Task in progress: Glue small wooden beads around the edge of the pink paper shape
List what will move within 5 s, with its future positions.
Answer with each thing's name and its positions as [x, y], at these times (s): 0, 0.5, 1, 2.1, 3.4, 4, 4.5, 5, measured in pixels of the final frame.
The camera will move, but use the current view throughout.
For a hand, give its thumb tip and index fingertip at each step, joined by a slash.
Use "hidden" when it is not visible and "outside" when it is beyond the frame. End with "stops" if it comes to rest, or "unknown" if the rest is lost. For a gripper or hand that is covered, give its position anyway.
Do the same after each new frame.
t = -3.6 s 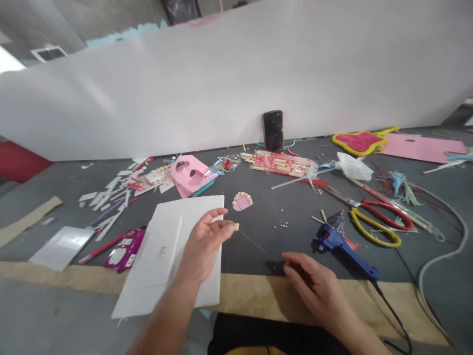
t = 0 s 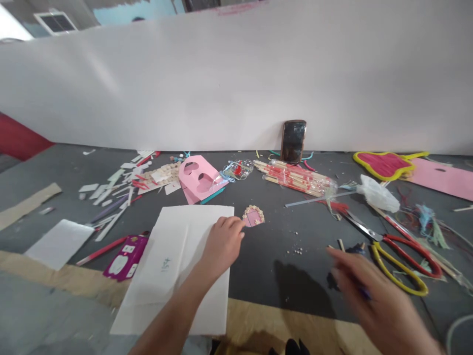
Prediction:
left hand: [241, 231]/[248, 226] [243, 242]/[245, 228] [244, 244]/[245, 226] stops
right hand: [338, 273]/[330, 255] [263, 241]/[259, 225] [258, 236]/[252, 222] [260, 240]/[254, 227] [258, 239]/[254, 223] [254, 235]/[249, 221] [253, 233]/[244, 220] [253, 234]/[244, 221]

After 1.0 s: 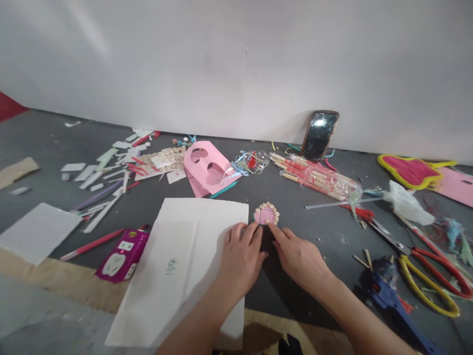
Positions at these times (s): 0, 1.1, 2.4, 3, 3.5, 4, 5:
left hand: [263, 250]/[264, 229] [263, 249]/[265, 234] [264, 250]/[267, 236] [263, 251]/[265, 238] [262, 252]/[265, 238] [262, 252]/[265, 236] [261, 250]/[264, 241]
right hand: [278, 241]/[270, 224] [280, 247]/[273, 230] [278, 244]/[271, 225] [273, 239]/[266, 223] [273, 237]/[261, 221] [273, 238]/[261, 223] [290, 259]/[275, 245]

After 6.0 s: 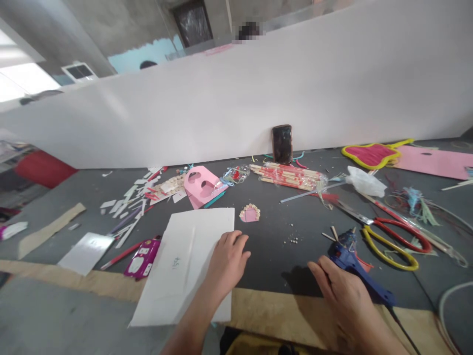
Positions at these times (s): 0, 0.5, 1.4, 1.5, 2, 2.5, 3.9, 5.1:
left hand: [245, 248]/[248, 238] [242, 236]/[243, 223] [253, 238]/[249, 223] stops
right hand: [312, 265]/[320, 281] [303, 246]/[293, 244] [247, 204]/[242, 204] [247, 204]/[242, 205] [245, 203]/[243, 205] [252, 200]/[247, 200] [250, 201]/[245, 200] [253, 195]/[246, 192]

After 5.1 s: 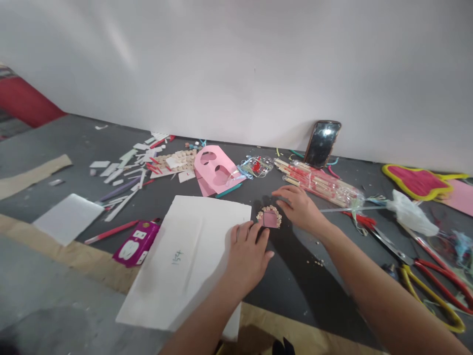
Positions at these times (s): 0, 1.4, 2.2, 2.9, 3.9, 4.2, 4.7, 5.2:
blue hot glue gun: [390, 312] [390, 312] [390, 312] [390, 312] [396, 318] outside [444, 311] outside
left hand: [270, 250]/[269, 231] [304, 268]/[313, 262] [315, 263]/[316, 266] [317, 265]/[317, 268] [308, 262]/[312, 256] [313, 263]/[303, 269] [411, 312]/[388, 281] [446, 319]/[419, 302]
right hand: [281, 201]/[272, 195] outside outside/[406, 337] outside/[413, 338] [413, 346]/[408, 319] outside [458, 337]/[458, 316] outside/[464, 328]

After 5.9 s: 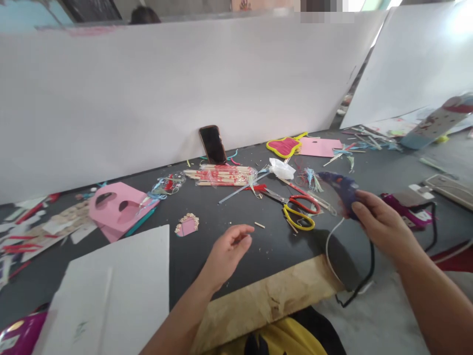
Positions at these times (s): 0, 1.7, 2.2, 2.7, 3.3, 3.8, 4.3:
blue hot glue gun: [344, 190] hidden [316, 198] stops
scissors with red and yellow handles: [293, 206] [299, 207] [313, 235] [331, 272] [239, 273] [216, 284] [223, 274]
short wooden stick: [259, 225] [259, 225] [259, 225] [262, 226] [184, 266] [170, 278] [170, 272]
left hand: [252, 236]/[255, 228] [170, 287]/[181, 290] [219, 236]/[224, 221] [262, 223]/[263, 226] [181, 262]/[188, 265] [174, 274]/[180, 274] [168, 273]/[171, 267]
right hand: [349, 204]/[343, 194] [295, 205]/[296, 197] unknown

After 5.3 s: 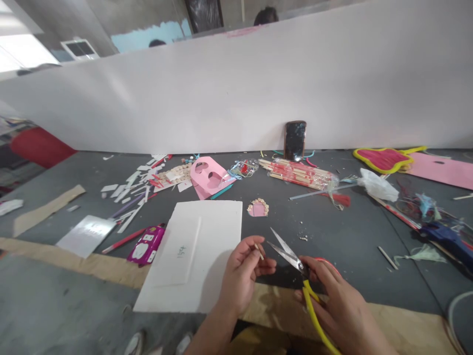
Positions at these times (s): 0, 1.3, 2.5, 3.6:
scissors with red and yellow handles: [308, 276] [301, 285] stops
short wooden stick: [259, 252] [267, 260] [267, 258] [267, 265]
left hand: [262, 247]/[260, 238] [277, 260]/[273, 263] [277, 263]/[276, 265] [277, 265]/[277, 273]
right hand: [304, 286]/[300, 260] [297, 293]/[289, 267] [299, 291]/[289, 269] [294, 300]/[291, 269]

